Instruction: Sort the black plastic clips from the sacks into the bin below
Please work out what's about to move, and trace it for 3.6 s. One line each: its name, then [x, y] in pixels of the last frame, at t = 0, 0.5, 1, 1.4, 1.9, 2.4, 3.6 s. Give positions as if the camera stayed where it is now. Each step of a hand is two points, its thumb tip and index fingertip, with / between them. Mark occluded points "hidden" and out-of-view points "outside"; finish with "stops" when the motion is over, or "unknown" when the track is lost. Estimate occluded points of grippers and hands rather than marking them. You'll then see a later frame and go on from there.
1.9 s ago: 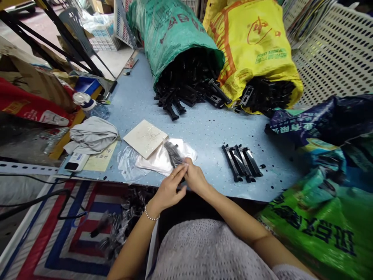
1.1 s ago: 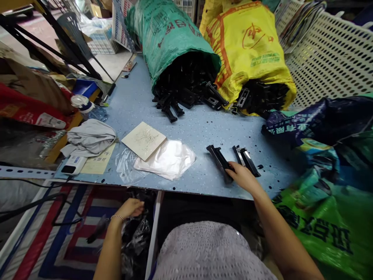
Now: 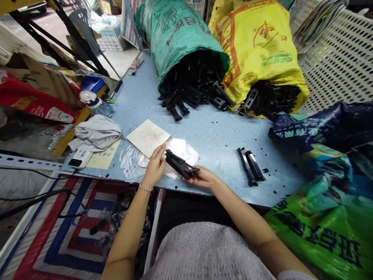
pair of black plastic clips: [251, 166] [251, 166] [244, 162] [203, 152] [182, 145] [179, 163] hidden
small clear plastic bag: [174, 158] [141, 198] hidden hidden hidden hidden hidden
left hand: [164, 161]/[167, 146] [152, 222]/[159, 212] [150, 194]/[148, 191] [182, 157]/[181, 160] [167, 155]/[170, 156] [176, 178]/[186, 161] [157, 200]/[156, 197]
right hand: [186, 169]/[185, 172] [218, 170]/[213, 162] [248, 168]/[246, 167] [203, 159]/[201, 158] [180, 150]/[180, 151] [180, 167]/[178, 160] [200, 172]/[199, 171]

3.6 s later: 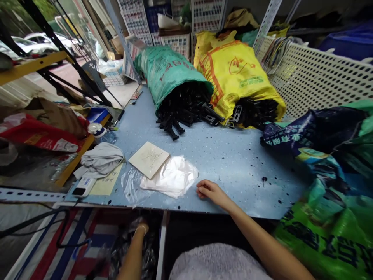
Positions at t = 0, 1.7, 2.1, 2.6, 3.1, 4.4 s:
green woven sack: [172, 78] [180, 78] [178, 80] stops
pair of black plastic clips: hidden [192, 150] [192, 150] [202, 156] [207, 178] hidden
left hand: [161, 224]/[160, 221] [172, 108]/[174, 114] [170, 125]/[162, 118] [198, 153]/[195, 149] [214, 166]/[214, 166] unknown
right hand: [200, 188]/[199, 188] [217, 97]/[215, 101] [213, 121]/[212, 120] [214, 156]/[207, 166] [220, 162]/[218, 172] [228, 149]/[229, 158]

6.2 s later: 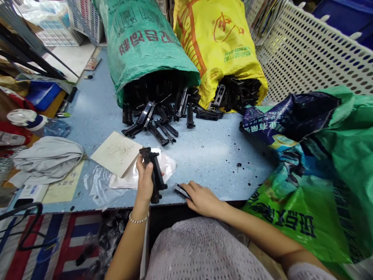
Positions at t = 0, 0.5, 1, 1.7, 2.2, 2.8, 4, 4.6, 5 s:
pair of black plastic clips: [184, 193] [215, 176] [220, 181] [220, 181] [220, 181] [220, 181] [220, 181] [218, 164] [225, 168]
pair of black plastic clips: [153, 174] [205, 172] [213, 168] stops
pair of black plastic clips: hidden hidden [177, 143] [175, 161] [186, 157] [199, 173] stops
pair of black plastic clips: hidden hidden hidden hidden hidden [170, 162] [184, 179] stops
pair of black plastic clips: hidden hidden hidden hidden hidden hidden [167, 163] [176, 179] [176, 182]
left hand: [153, 162]/[149, 155] [207, 168]/[196, 154] [181, 142]/[173, 134] [176, 158]/[178, 157] [178, 148]/[184, 145] [171, 153]/[168, 146] [167, 156]/[167, 147] [176, 168]/[173, 158] [164, 178]/[171, 173]
right hand: [187, 193]/[184, 184] [203, 150]/[205, 154] [187, 153]/[188, 152] [187, 159]/[190, 163] [199, 160]/[189, 159] [179, 177]/[183, 176] [175, 175]/[181, 176] [208, 177]/[204, 166] [181, 200]/[180, 184]

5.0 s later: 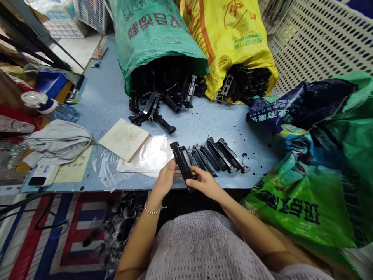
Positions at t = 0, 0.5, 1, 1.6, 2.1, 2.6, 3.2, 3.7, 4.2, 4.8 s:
pair of black plastic clips: [206, 158] [206, 158] [206, 158] [206, 158] [206, 158] [206, 158] [206, 158] [206, 158] [198, 159] [163, 142]
pair of black plastic clips: [193, 159] [193, 159] [193, 159] [193, 159] [193, 162] [182, 156] [157, 170] hidden hidden hidden
pair of black plastic clips: [182, 165] [178, 147] [162, 164] [124, 207] hidden hidden hidden hidden hidden hidden
small clear plastic bag: [152, 156] [154, 157] [153, 157] [122, 205] hidden hidden hidden hidden hidden hidden
left hand: [171, 160]/[177, 157] [154, 156]/[153, 158] [139, 159]/[144, 147] [132, 234]/[140, 220] [146, 202]/[144, 209] [153, 157]/[153, 159] [144, 169]/[145, 153] [143, 222]/[147, 207] unknown
right hand: [187, 181]/[186, 168] [182, 160]/[176, 157] [169, 164]/[163, 172] [157, 187]/[153, 185] [200, 170]/[201, 163] [185, 160]/[180, 156] [165, 171]/[162, 160] [169, 192]/[164, 186] [208, 166]/[205, 156] [166, 152]/[166, 152]

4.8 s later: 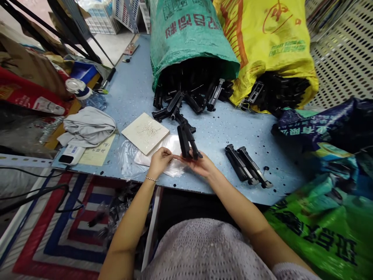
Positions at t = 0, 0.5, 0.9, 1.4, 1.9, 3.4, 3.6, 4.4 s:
pair of black plastic clips: [253, 166] [253, 166] [253, 166] [253, 166] [268, 143] [274, 147] [274, 147] [200, 167]
pair of black plastic clips: [238, 163] [238, 163] [238, 163] [238, 163] [238, 163] [157, 185] [127, 225] hidden
pair of black plastic clips: [188, 142] [183, 167] [182, 176] [146, 229] hidden hidden hidden hidden
small clear plastic bag: [171, 159] [174, 157] [170, 168] [141, 220] hidden hidden hidden hidden
small clear plastic bag: hidden hidden hidden [172, 154] [172, 154] [156, 182] [128, 222] hidden
left hand: [172, 156]/[171, 156] [170, 167]/[176, 152] [159, 189]/[165, 173] [146, 226]/[151, 212] [152, 210]/[146, 216] [154, 210]/[162, 196] [124, 228]/[130, 226] [205, 184]/[203, 154]
right hand: [189, 152]/[187, 152] [188, 172]/[187, 172] [184, 178]/[177, 182] [208, 185]/[202, 176] [268, 151]/[271, 149] [182, 196]/[174, 189] [243, 153]/[245, 144] [221, 164]/[214, 181]

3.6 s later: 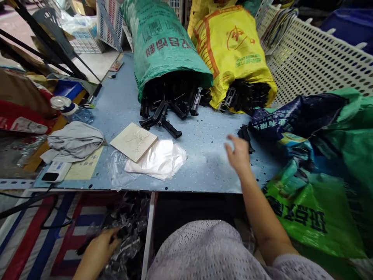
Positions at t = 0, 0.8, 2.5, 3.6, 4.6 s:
pair of black plastic clips: [246, 138] [186, 165] [184, 190] [183, 180] [176, 182]
left hand: [116, 239]/[122, 236] [191, 179]/[185, 151] [188, 190]/[177, 168] [185, 190]/[180, 167] [180, 191]/[186, 182]
right hand: [223, 149]/[224, 141] [202, 158]/[198, 174] [196, 178]/[198, 195] [191, 176]/[200, 186] [187, 180]/[195, 184]

